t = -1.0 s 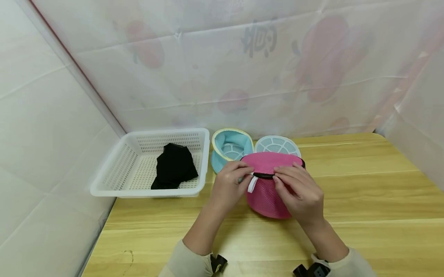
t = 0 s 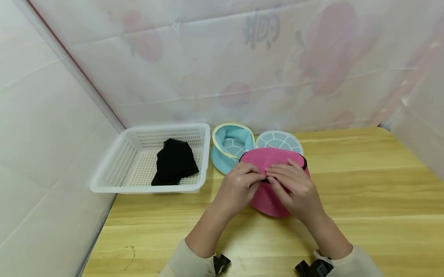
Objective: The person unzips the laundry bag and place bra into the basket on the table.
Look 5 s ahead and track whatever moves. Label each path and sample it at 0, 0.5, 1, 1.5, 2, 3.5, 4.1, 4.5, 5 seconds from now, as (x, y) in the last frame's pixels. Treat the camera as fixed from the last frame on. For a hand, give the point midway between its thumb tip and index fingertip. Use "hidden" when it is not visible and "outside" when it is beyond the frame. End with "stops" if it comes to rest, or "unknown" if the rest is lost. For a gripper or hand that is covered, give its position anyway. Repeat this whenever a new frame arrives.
pink mesh laundry bag: (273, 181) (270, 181) (268, 181) (269, 178) (266, 178) (264, 179) (265, 180) stops
left hand: (271, 178) (262, 174) (273, 180) (263, 174) (271, 177) (272, 174) (266, 171) (260, 167) (275, 177)
right hand: (276, 178) (281, 175) (279, 176) (291, 168) (277, 176) (280, 173) (289, 167) (287, 169) (278, 175)

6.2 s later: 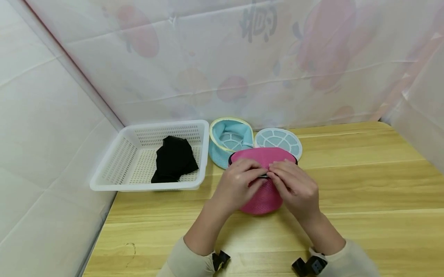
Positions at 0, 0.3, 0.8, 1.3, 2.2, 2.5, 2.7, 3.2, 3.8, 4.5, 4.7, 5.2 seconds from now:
pink mesh laundry bag: (263, 180) (262, 179) (261, 177) (260, 179) (260, 178) (263, 175) (262, 174) (257, 176) (257, 176) (270, 174) (269, 176) (268, 180)
left hand: (274, 176) (271, 175) (257, 166) (279, 178) (267, 174) (260, 169) (256, 167) (276, 177) (269, 175) (263, 176) stops
right hand: (277, 173) (283, 169) (294, 163) (279, 173) (295, 163) (300, 160) (296, 163) (279, 173) (292, 164) (312, 151) (302, 160) (289, 168)

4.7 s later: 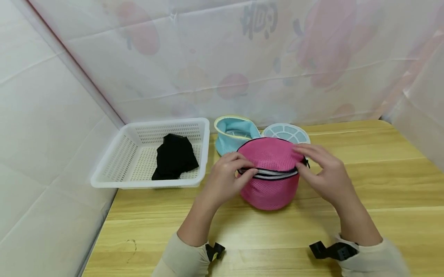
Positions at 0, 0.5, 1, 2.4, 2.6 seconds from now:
black bra with thin straps: hidden hidden (269, 170) (269, 171) (269, 161)
left hand: (263, 171) (265, 172) (272, 181) (269, 166) (262, 152)
right hand: (302, 157) (289, 166) (318, 144) (300, 163) (299, 158)

